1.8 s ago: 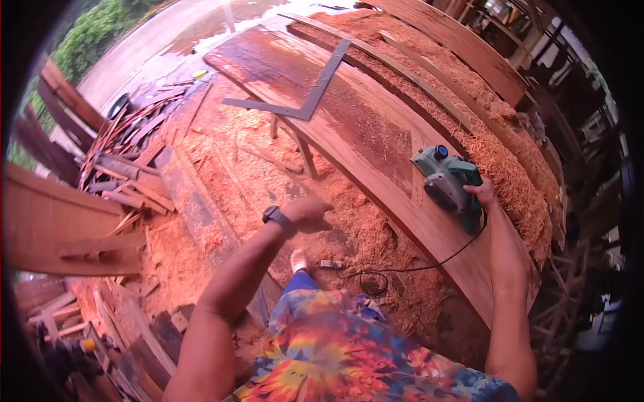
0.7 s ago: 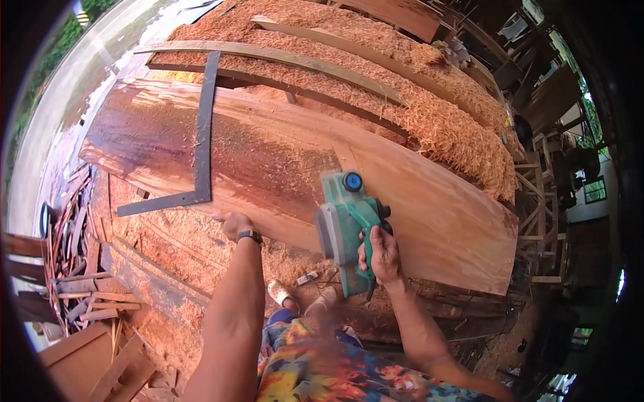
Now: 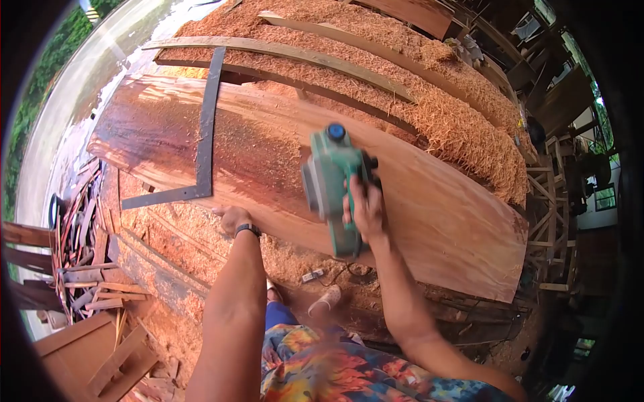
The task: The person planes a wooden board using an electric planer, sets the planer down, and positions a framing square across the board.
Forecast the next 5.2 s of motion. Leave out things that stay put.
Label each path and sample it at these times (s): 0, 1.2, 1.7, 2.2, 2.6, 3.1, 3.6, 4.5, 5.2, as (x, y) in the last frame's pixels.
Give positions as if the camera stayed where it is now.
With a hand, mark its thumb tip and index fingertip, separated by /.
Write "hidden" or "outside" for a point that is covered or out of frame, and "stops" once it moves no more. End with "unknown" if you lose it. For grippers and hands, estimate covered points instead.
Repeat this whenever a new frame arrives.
green electric planer: (339, 183) (339, 208) (329, 136) (344, 208) (332, 136) (346, 215) (328, 129) (310, 121) (302, 148)
right hand: (355, 177)/(346, 191) (357, 213)/(346, 220) (340, 114)/(332, 137) (364, 214)/(352, 221) (346, 116)/(338, 136) (368, 221)/(355, 229) (339, 107)/(334, 128) (317, 96)/(311, 121) (315, 133)/(309, 155)

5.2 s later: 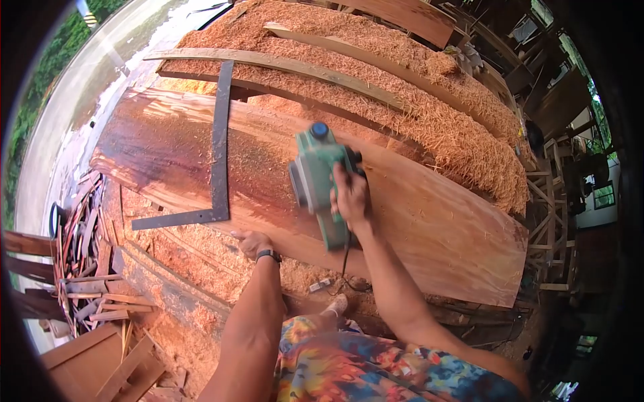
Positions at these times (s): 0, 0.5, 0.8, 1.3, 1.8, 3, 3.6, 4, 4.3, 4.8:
green electric planer: (325, 178) (322, 184) (326, 211) (309, 156) (317, 194) (305, 148) (315, 220) (283, 141) (298, 208) (275, 146)
right hand: (339, 165)/(331, 184) (332, 168)/(327, 188) (340, 211)/(332, 222) (317, 129)/(311, 152) (332, 183)/(326, 199) (315, 119)/(312, 141) (331, 223)/(325, 233) (288, 113)/(287, 136) (310, 203)/(306, 217) (282, 120)/(281, 141)

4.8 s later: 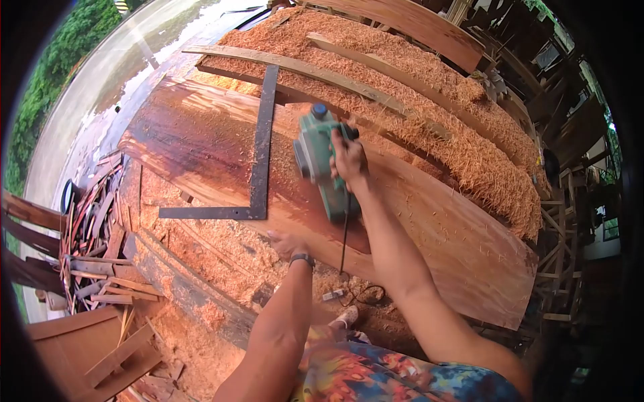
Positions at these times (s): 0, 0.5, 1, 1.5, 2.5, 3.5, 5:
green electric planer: (324, 154) (339, 205) (326, 150) (347, 227) (386, 268) (396, 278) (398, 251)
right hand: (335, 130)/(329, 150) (353, 197)/(345, 213) (334, 123)/(329, 145) (363, 225)/(351, 236) (408, 283)/(397, 283) (413, 293)/(403, 295) (416, 258)/(403, 263)

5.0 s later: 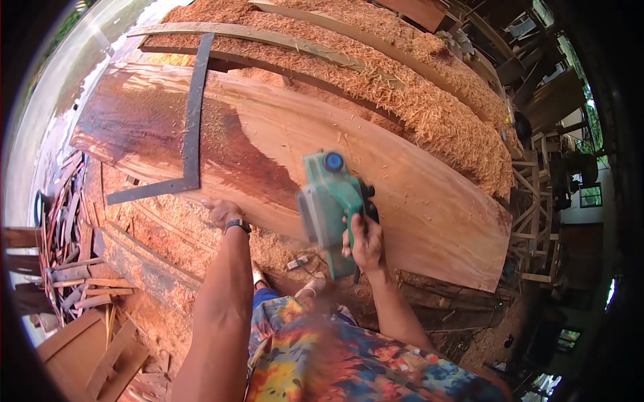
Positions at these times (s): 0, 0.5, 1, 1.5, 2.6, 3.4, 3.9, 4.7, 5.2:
green electric planer: (335, 208) (319, 137) (339, 248) (324, 172) (333, 228) (329, 240) (309, 209) (307, 236) (282, 162)
right hand: (355, 215)/(344, 222) (331, 109)/(325, 130) (356, 271)/(346, 269) (343, 167)/(332, 181) (351, 247)/(338, 248) (343, 253)/(336, 262) (320, 218)/(313, 225) (319, 256)/(313, 259) (289, 154)/(288, 170)

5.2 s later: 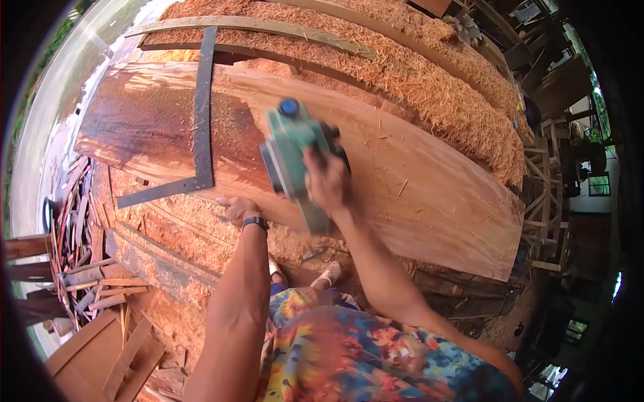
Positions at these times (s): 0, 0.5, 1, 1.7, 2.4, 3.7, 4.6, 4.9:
green electric planer: (301, 158) (314, 194) (324, 225) (313, 188) (304, 169) (316, 183) (374, 253) (354, 202)
right hand: (309, 150)/(307, 166) (323, 192)/(321, 205) (340, 247)/(338, 256) (321, 185)/(317, 197) (314, 167)/(310, 181) (327, 187)/(321, 195) (395, 277)/(384, 279) (375, 207)/(365, 219)

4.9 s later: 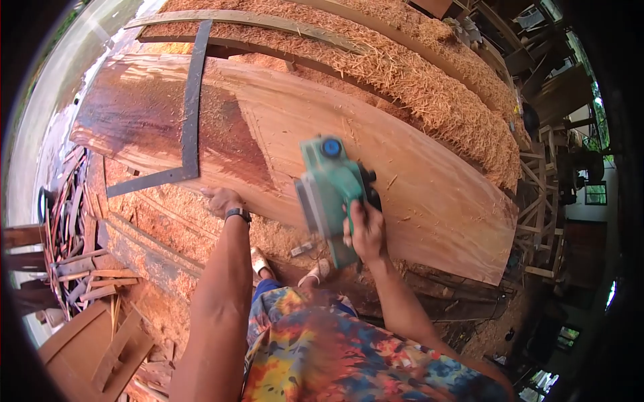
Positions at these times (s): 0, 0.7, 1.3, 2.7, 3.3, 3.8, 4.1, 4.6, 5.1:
green electric planer: (335, 196) (378, 239) (353, 140) (355, 116) (386, 243) (350, 117) (375, 197) (381, 237) (342, 123)
right hand: (356, 201)/(346, 214) (404, 257)/(387, 259) (373, 120)/(360, 136) (362, 93)/(353, 113) (397, 270)/(392, 271) (356, 93)/(347, 108) (383, 195)/(372, 200) (392, 262)/(386, 266) (348, 99)/(341, 118)

